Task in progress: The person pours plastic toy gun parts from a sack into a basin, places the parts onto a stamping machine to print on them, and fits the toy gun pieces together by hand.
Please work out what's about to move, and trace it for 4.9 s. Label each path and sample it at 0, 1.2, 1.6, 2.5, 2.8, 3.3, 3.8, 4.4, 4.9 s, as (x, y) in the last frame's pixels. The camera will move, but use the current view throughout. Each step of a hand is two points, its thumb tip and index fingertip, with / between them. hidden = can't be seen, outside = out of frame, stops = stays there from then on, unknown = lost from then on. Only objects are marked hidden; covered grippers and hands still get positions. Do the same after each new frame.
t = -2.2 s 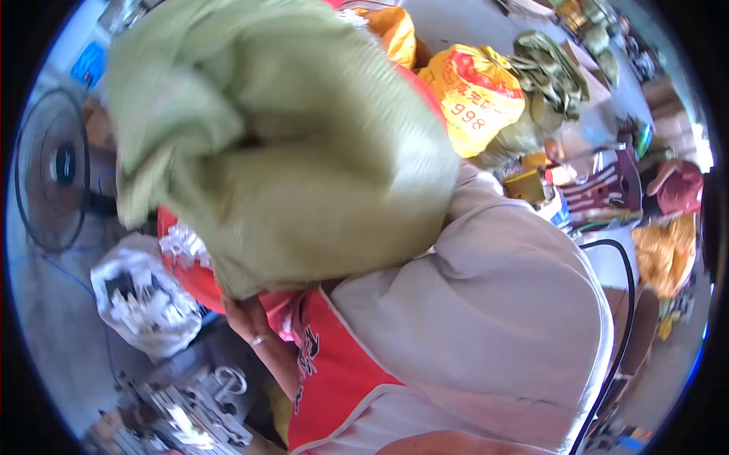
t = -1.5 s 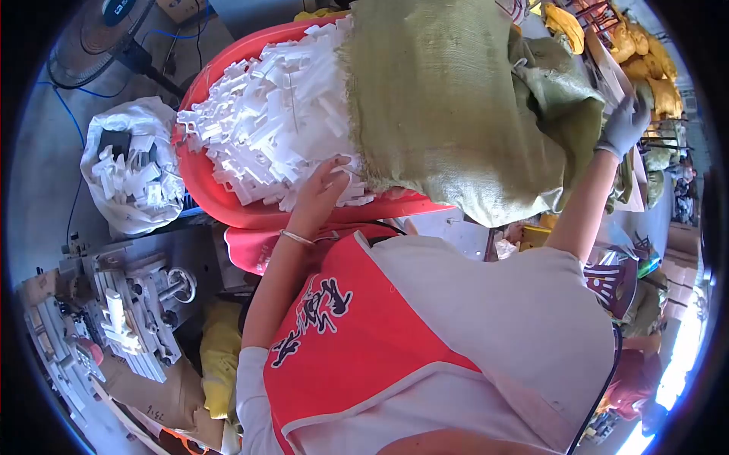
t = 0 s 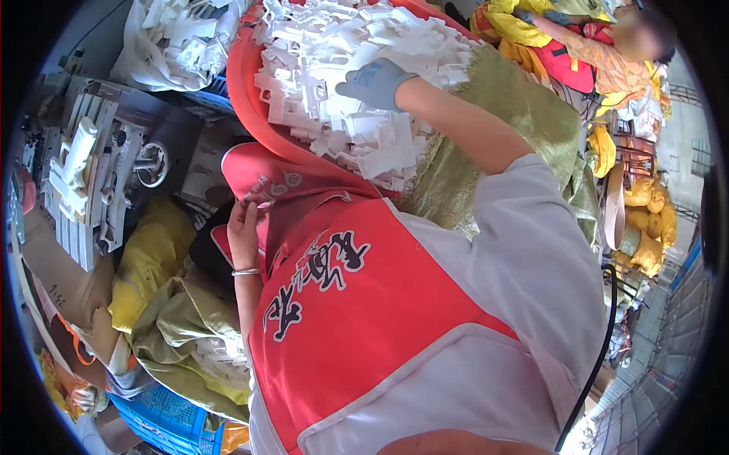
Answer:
left hand: (250, 204)/(255, 198) (361, 97)/(364, 97) (295, 148)/(299, 140) (228, 243)/(232, 238) (149, 273)/(150, 267) (155, 281)/(152, 276) (132, 289)/(130, 283) (173, 278)/(175, 275) (179, 267)/(184, 265)
right hand: (361, 90)/(351, 90) (320, 60)/(317, 52) outside (396, 74)/(391, 55) (371, 50)/(359, 31) (402, 44)/(399, 34) (396, 80)/(385, 61) (329, 56)/(322, 37) (281, 90)/(271, 71)

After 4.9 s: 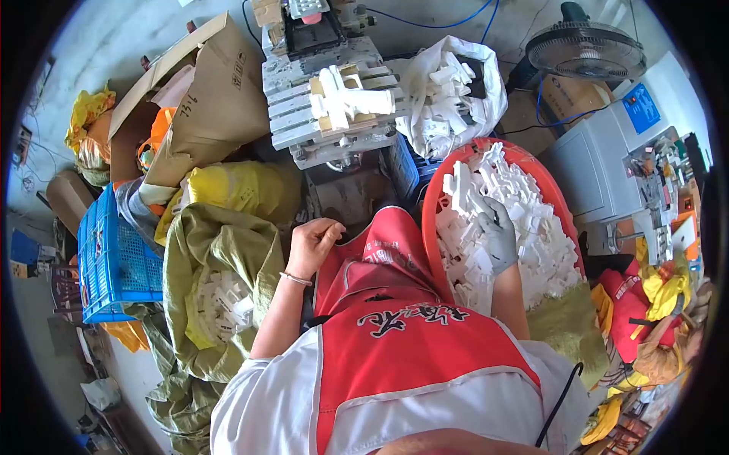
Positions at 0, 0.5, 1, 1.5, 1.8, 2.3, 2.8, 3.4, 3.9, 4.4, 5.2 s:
white plastic toy gun part: (347, 99) (347, 99) (347, 99) (348, 92) (251, 156) (211, 260) hidden hidden hidden hidden hidden
white plastic toy gun part: (465, 191) (455, 197) (445, 180) (448, 137) (353, 95) (351, 101) (351, 101) (351, 101) (351, 101) (351, 98) (232, 207)
white plastic toy gun part: hidden hidden hidden hidden hidden hidden hidden (403, 212) (412, 203) (464, 166) (348, 99)
left hand: (339, 227)/(339, 229) (310, 216)/(312, 217) (296, 125)/(287, 111) (316, 110)/(307, 92) (236, 186)/(229, 176) (195, 281)/(189, 277) (284, 228)/(284, 224) (382, 212)/(382, 202) (375, 197)/(377, 194) (323, 113)/(314, 94) (217, 239)/(211, 225)
right hand: (482, 216)/(485, 200) (471, 219)/(475, 204) (466, 204)/(468, 187) (471, 164)/(469, 147) (381, 109)/(372, 90) (484, 180)/(480, 171) (493, 209)/(487, 200) (442, 219)/(411, 210) (437, 228)/(410, 209) (472, 192)/(465, 175) (423, 113)/(413, 93)

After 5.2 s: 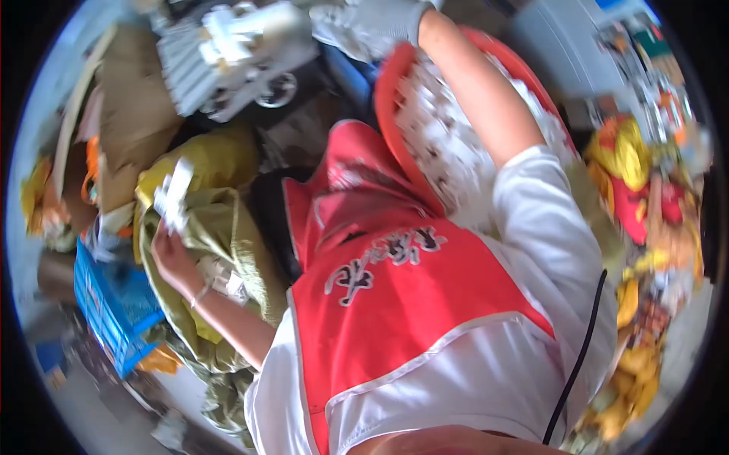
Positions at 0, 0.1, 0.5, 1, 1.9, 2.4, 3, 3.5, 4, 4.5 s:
white plastic toy gun part: (173, 196) (181, 232) hidden hidden hidden hidden hidden hidden hidden hidden
white plastic toy gun part: (241, 32) (241, 32) (241, 32) (241, 32) (244, 29) (222, 20) (159, 199) hidden hidden hidden
white plastic toy gun part: hidden hidden hidden (364, 107) (402, 34) outside (241, 31) stops
white plastic toy gun part: hidden hidden hidden hidden hidden hidden hidden hidden (386, 119) (345, 110)
left hand: (173, 234)/(164, 223) (175, 266)/(169, 257) (210, 203)/(208, 197) (355, 127)/(340, 102) (197, 51)/(190, 39) (191, 56)/(171, 53) (159, 235)/(155, 238) (198, 208)/(197, 203) (358, 121)/(350, 102) (309, 123)/(308, 117)
right hand: (318, 3)/outside (398, 35)/(387, 19) (454, 110)/(450, 99) (383, 74)/(389, 48) (428, 52)/(412, 41) outside (312, 9)/outside (417, 99)/(417, 85) (408, 110)/(399, 83) (394, 106)/(349, 99)

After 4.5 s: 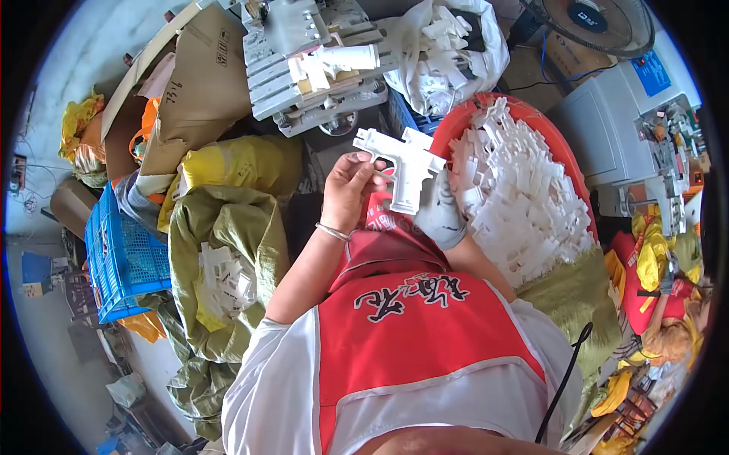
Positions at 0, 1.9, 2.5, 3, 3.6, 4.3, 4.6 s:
white plastic toy gun part: (330, 63) (210, 226) hidden hidden hidden hidden hidden
white plastic toy gun part: (402, 162) (329, 62) (329, 62) (329, 62) (254, 84) (214, 267) hidden
white plastic toy gun part: hidden hidden hidden (470, 156) (362, 47) (322, 56) (322, 56)
left hand: (370, 165)/(370, 159) (204, 254)/(197, 251) (226, 208)/(225, 204) (253, 109)/(248, 99) (231, 123)/(221, 109) (177, 269)/(172, 266) (239, 208)/(236, 203)
right hand: (447, 171)/(409, 153) (436, 97)/(425, 72) (473, 204)/(462, 188) (492, 178)/(485, 158) (404, 67)/(393, 48) (510, 174)/(507, 157) (490, 220)/(490, 202)

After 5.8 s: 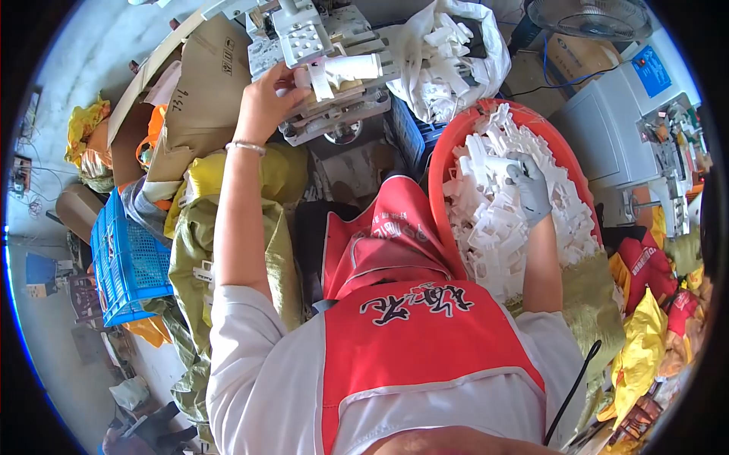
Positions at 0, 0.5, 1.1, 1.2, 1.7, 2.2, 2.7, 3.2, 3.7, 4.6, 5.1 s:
white plastic toy gun part: (336, 73) (260, 95) (226, 268) (226, 268) hidden hidden hidden hidden hidden hidden hidden
white plastic toy gun part: (487, 166) (374, 58) (338, 71) (338, 71) (338, 71) (338, 71) (338, 71) (328, 65) (229, 144) hidden hidden
white plastic toy gun part: hidden hidden hidden hidden hidden hidden (485, 165) (408, 55) (330, 67) stops
white plastic toy gun part: hidden hidden hidden hidden hidden hidden hidden hidden hidden (482, 218) (485, 200)
left hand: (301, 88)/(290, 68) (242, 129)/(231, 119) (186, 277)/(178, 272) (187, 268)/(181, 264) (246, 217)/(246, 211) (255, 210)/(259, 207) (286, 98)/(279, 83) (303, 85)/(292, 71) (220, 177)/(213, 170) (226, 216)/(222, 210) (243, 150)/(242, 142)
right hand: (510, 167)/(509, 156) (415, 63)/(411, 51) (515, 154)/(515, 144) (530, 189)/(525, 178) (535, 224)/(524, 210) (526, 207)/(525, 188) (508, 173)/(504, 155) (441, 73)/(446, 50) (365, 73)/(349, 51) (497, 235)/(495, 214) (506, 210)/(502, 196)

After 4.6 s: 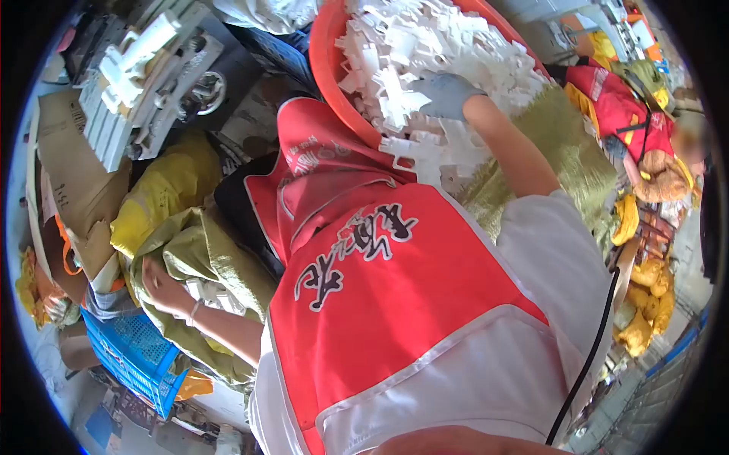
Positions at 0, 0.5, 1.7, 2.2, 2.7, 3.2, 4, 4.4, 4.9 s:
white plastic toy gun part: (133, 63) (133, 63) (101, 201) (189, 304) hidden hidden hidden hidden hidden
white plastic toy gun part: (399, 99) (393, 78) (139, 58) (135, 63) (135, 63) (135, 63) (147, 61) (106, 128) (135, 244)
white plastic toy gun part: hidden hidden hidden hidden hidden (404, 70) (324, 14) (150, 24) (114, 76)
left hand: (152, 264)/(147, 261) (109, 210)/(104, 203) (109, 239)/(97, 239) (169, 326)/(161, 329) (168, 264)/(165, 259) (162, 237)/(162, 232) (114, 108)/(93, 101) (99, 182)/(84, 178) (147, 276)/(138, 274)
right hand: (425, 110)/(411, 88) (422, 78)/(411, 65) (153, 38)/(141, 37) (350, 33)/(343, 24) (368, 94)/(361, 92) (419, 60)/(414, 47) (374, 32)/(362, 11) outside (151, 25)/(132, 19)

